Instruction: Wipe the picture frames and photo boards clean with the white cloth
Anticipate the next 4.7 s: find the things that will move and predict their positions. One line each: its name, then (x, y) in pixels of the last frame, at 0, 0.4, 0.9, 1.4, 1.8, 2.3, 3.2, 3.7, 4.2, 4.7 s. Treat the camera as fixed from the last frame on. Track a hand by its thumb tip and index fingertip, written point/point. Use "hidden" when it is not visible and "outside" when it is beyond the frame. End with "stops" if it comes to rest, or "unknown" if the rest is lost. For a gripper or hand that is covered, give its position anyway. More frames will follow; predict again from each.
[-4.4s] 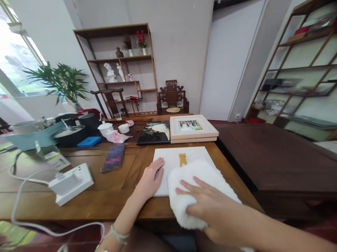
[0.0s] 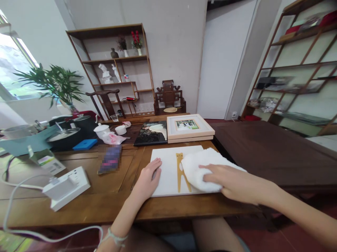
white cloth: (205, 167) (197, 150) (211, 178) (198, 151) (210, 181) (196, 153) (186, 154) (182, 176) (183, 153) (173, 180)
left hand: (161, 169)/(164, 163) (161, 169)/(164, 163) (161, 169)/(164, 163) (161, 169)/(164, 163) (161, 169)/(164, 163) (161, 169)/(164, 163) (161, 169)/(163, 162) (160, 169)/(163, 163) (160, 169)/(164, 163) (154, 163)/(157, 154)
right hand: (228, 187)/(208, 189) (204, 162)/(192, 162) (230, 194)/(217, 199) (197, 167)/(187, 163) (229, 209)/(209, 211) (193, 164)/(182, 165) (185, 166)/(176, 166) (187, 202)/(173, 200) (179, 159)/(177, 161) (183, 205)/(173, 210)

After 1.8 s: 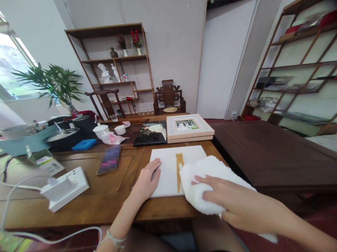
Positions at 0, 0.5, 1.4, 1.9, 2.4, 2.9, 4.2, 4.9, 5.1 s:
white cloth: (210, 182) (195, 154) (186, 155) (181, 177) (182, 153) (173, 181) (201, 146) (201, 153) (197, 149)
left hand: (160, 169)/(163, 163) (160, 169)/(163, 163) (160, 170)/(163, 163) (159, 170)/(163, 163) (159, 169)/(163, 163) (153, 163)/(156, 154) (160, 170)/(163, 163) stops
right hand: (228, 210)/(209, 211) (192, 165)/(181, 165) (185, 167)/(175, 166) (186, 203)/(172, 201) (179, 160)/(177, 161) (182, 206)/(172, 211) (204, 155)/(193, 154) (212, 169)/(195, 169) (205, 164)/(191, 162)

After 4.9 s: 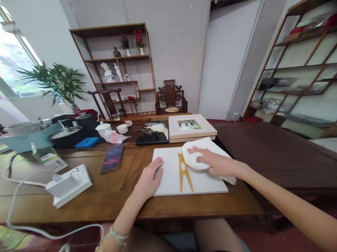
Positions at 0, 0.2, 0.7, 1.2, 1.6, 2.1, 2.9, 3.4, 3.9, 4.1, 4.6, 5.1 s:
white cloth: (204, 153) (200, 149) (218, 184) (199, 151) (191, 189) (187, 149) (185, 154) (176, 183) (184, 135) (171, 148) (207, 154) (203, 154)
left hand: (163, 169)/(165, 162) (163, 169)/(165, 162) (163, 168)/(165, 162) (163, 169)/(165, 162) (163, 169)/(167, 163) (163, 169)/(166, 162) (163, 167)/(167, 160) (157, 161)/(159, 153) (164, 169)/(166, 161) (163, 168)/(167, 166) (164, 169)/(165, 162) (163, 170)/(165, 162)
right hand: (215, 169)/(198, 169) (208, 164)/(193, 162) (248, 207)/(225, 211) (194, 162)/(183, 158) (212, 227)/(192, 227) (184, 158)/(175, 155) (179, 167)/(167, 160) (189, 208)/(173, 213) (184, 148)/(179, 144) (168, 161)/(161, 161) (215, 170)/(202, 169) (211, 172)/(200, 172)

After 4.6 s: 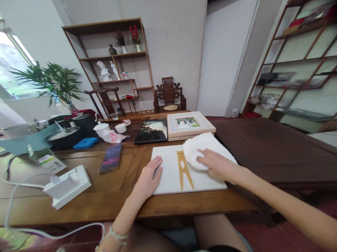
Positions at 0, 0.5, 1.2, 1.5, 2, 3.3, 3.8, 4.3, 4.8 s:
white cloth: (206, 151) (202, 152) (200, 176) (191, 151) (188, 180) (190, 146) (170, 164) (213, 152) (211, 153)
left hand: (163, 168)/(164, 160) (162, 168)/(164, 160) (163, 168)/(165, 161) (163, 168)/(165, 160) (161, 169)/(165, 161) (160, 166)/(164, 164) (147, 161)/(150, 162) (153, 162)/(152, 160) (145, 154)/(144, 157)
right hand: (215, 167)/(201, 167) (210, 169)/(200, 170) (207, 205)/(191, 200) (177, 154)/(174, 153) (201, 210)/(185, 211) (201, 154)/(189, 150) (177, 179)/(168, 183) (221, 167)/(209, 157) (216, 167)/(209, 164)

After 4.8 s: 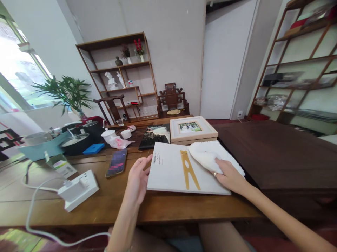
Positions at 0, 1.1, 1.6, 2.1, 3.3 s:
white cloth: (213, 157) hidden hidden hidden (200, 164)
white photo board with couple portrait and yellow stand: (187, 168) (207, 154) (181, 167) (152, 155) (150, 131)
left hand: (148, 159)/(147, 162) (171, 177)/(166, 170) (157, 177)/(154, 167) (141, 166)/(139, 158) (151, 145)/(150, 144)

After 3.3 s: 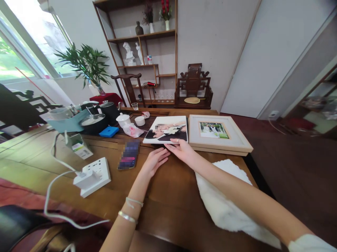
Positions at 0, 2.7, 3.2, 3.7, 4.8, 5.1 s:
white cloth: (232, 200) (232, 200) (248, 213) (235, 199) (242, 191) (242, 191)
black wedding photo board: hidden hidden hidden (190, 183) (203, 172) (205, 171)
right hand: (172, 141)/(172, 136) (178, 143)/(174, 141) (225, 197)/(233, 190) (215, 170)/(223, 174) (236, 149)/(245, 138) (243, 169)/(243, 147)

